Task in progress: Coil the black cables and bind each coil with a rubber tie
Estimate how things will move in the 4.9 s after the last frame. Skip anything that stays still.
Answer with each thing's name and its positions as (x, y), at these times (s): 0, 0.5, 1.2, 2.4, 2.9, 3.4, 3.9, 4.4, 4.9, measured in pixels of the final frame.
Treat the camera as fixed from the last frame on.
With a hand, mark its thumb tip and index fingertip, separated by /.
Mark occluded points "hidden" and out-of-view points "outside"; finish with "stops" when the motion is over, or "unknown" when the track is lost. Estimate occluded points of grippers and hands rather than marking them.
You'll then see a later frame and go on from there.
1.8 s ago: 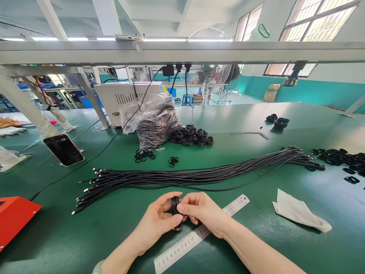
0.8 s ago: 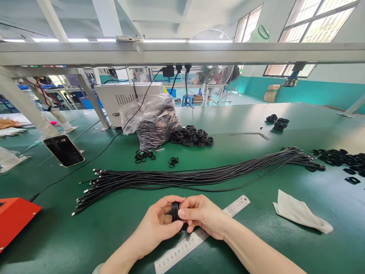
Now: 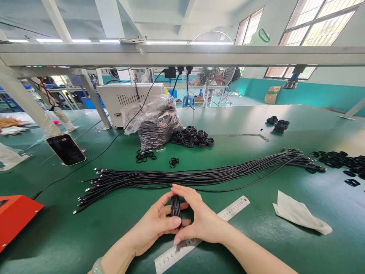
coiled black cable: (176, 209) (176, 208) (175, 207) (178, 202) (178, 199) (178, 199) (179, 201) (183, 208) (188, 216)
left hand: (180, 218)/(181, 193) (178, 214)/(184, 197) (174, 209)/(183, 200) (181, 210)/(185, 207) (180, 207)/(185, 202) (177, 202)/(182, 202) (181, 208)/(185, 205) (184, 213)/(185, 218) (183, 221)/(180, 228)
right hand: (176, 245)/(173, 189) (171, 241)/(173, 189) (185, 196)/(179, 189) (183, 196)/(184, 205) (181, 195)/(186, 202) (183, 195)/(186, 204) (188, 196)/(181, 195) (190, 203)/(176, 190) (193, 221)/(187, 211)

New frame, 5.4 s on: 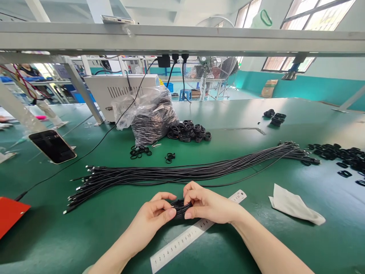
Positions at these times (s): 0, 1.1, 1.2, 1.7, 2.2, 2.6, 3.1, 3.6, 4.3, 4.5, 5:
coiled black cable: (180, 209) (173, 216) (173, 217) (170, 208) (170, 200) (172, 201) (172, 209) (169, 211) (167, 196) (168, 196) (169, 201)
left hand: (176, 208)/(173, 220) (169, 199)/(179, 222) (170, 199)/(177, 224) (161, 188)/(166, 196) (164, 192)/(168, 195) (172, 200)/(170, 210) (169, 197)/(171, 209) (173, 199)/(163, 215) (162, 192)/(165, 193) (162, 192)/(167, 195) (163, 194)/(165, 184)
right hand: (186, 216)/(189, 210) (179, 208)/(187, 221) (178, 209)/(187, 223) (178, 209)/(184, 216) (174, 207)/(176, 205) (170, 209)/(178, 207) (172, 208)/(179, 215) (171, 212)/(177, 225) (182, 189)/(178, 187) (180, 190)/(178, 197) (175, 210)/(180, 206)

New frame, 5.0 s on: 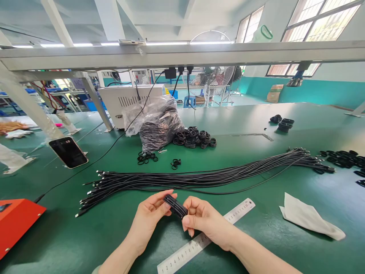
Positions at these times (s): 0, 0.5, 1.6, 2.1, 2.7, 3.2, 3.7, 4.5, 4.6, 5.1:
coiled black cable: (176, 207) (181, 214) (176, 211) (179, 213) (179, 212) (180, 209) (179, 214) (178, 216) (178, 217) (180, 213)
left hand: (170, 200)/(172, 190) (181, 221)/(178, 194) (185, 226)/(183, 199) (188, 229)/(183, 193) (187, 226)/(183, 193) (188, 222)/(183, 197) (185, 221)/(186, 200) (175, 206)/(181, 196) (176, 207)/(182, 196) (189, 230)/(183, 198)
right hand: (182, 216)/(186, 213) (188, 202)/(180, 195) (185, 202)/(187, 207) (182, 213)/(186, 214) (181, 214)/(189, 215) (185, 213)/(188, 205) (172, 237)/(170, 197) (183, 220)/(179, 224) (183, 219)/(181, 221) (180, 209)/(184, 218)

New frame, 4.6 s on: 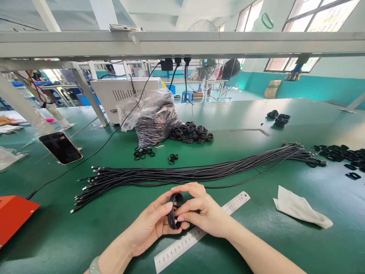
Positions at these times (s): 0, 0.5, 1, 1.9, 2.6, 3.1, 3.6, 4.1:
coiled black cable: (175, 211) (177, 207) (178, 205) (177, 204) (177, 204) (179, 206) (177, 206) (173, 201)
left hand: (172, 201)/(178, 190) (186, 223)/(180, 192) (187, 221)/(181, 192) (174, 204)/(174, 179) (184, 216)/(179, 189) (186, 219)/(179, 188) (180, 216)/(178, 189) (180, 212)/(175, 185)
right hand: (179, 212)/(177, 214) (176, 203)/(181, 212) (173, 206)/(183, 214) (172, 231)/(176, 182) (180, 194)/(183, 203) (181, 190)/(185, 204) (172, 232)/(170, 190) (175, 208)/(176, 199)

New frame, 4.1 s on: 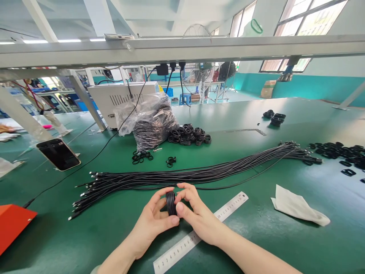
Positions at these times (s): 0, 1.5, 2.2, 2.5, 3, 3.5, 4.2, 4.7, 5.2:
coiled black cable: (172, 204) (175, 209) (179, 186) (183, 133) hidden hidden hidden hidden hidden
black cable with connectors: hidden hidden hidden hidden hidden (184, 137) (170, 227) (162, 233) (162, 230)
left hand: (179, 215)/(173, 188) (181, 217)/(180, 200) (164, 194)/(179, 195) (161, 191)/(169, 187) (147, 182)/(149, 177) (142, 181)/(144, 176) (186, 251)/(196, 259) outside/(205, 266) (186, 267)/(203, 253)
right hand: (174, 212)/(175, 202) (174, 232)/(167, 200) (175, 199)/(178, 172) (179, 144)/(184, 128) (173, 179)/(168, 177) (201, 137)/(192, 133) (173, 206)/(169, 209) (166, 217)/(162, 219) (167, 214)/(169, 220)

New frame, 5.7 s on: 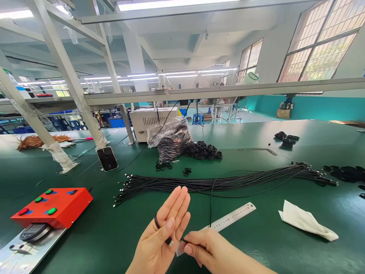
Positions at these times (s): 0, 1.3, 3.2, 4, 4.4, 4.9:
black cable with connectors: (182, 241) (185, 238) (175, 246) (170, 240) (169, 236) (177, 252)
left hand: (173, 218)/(178, 191) (166, 200)/(167, 183) (171, 208)/(179, 200) (159, 212)/(168, 195) (172, 214)/(178, 204) (180, 224)/(205, 231)
right hand: (187, 244)/(187, 261) (196, 245)/(195, 252) (187, 258)/(188, 260) (185, 253)/(181, 259) (187, 249)/(190, 253) (183, 215)/(181, 217)

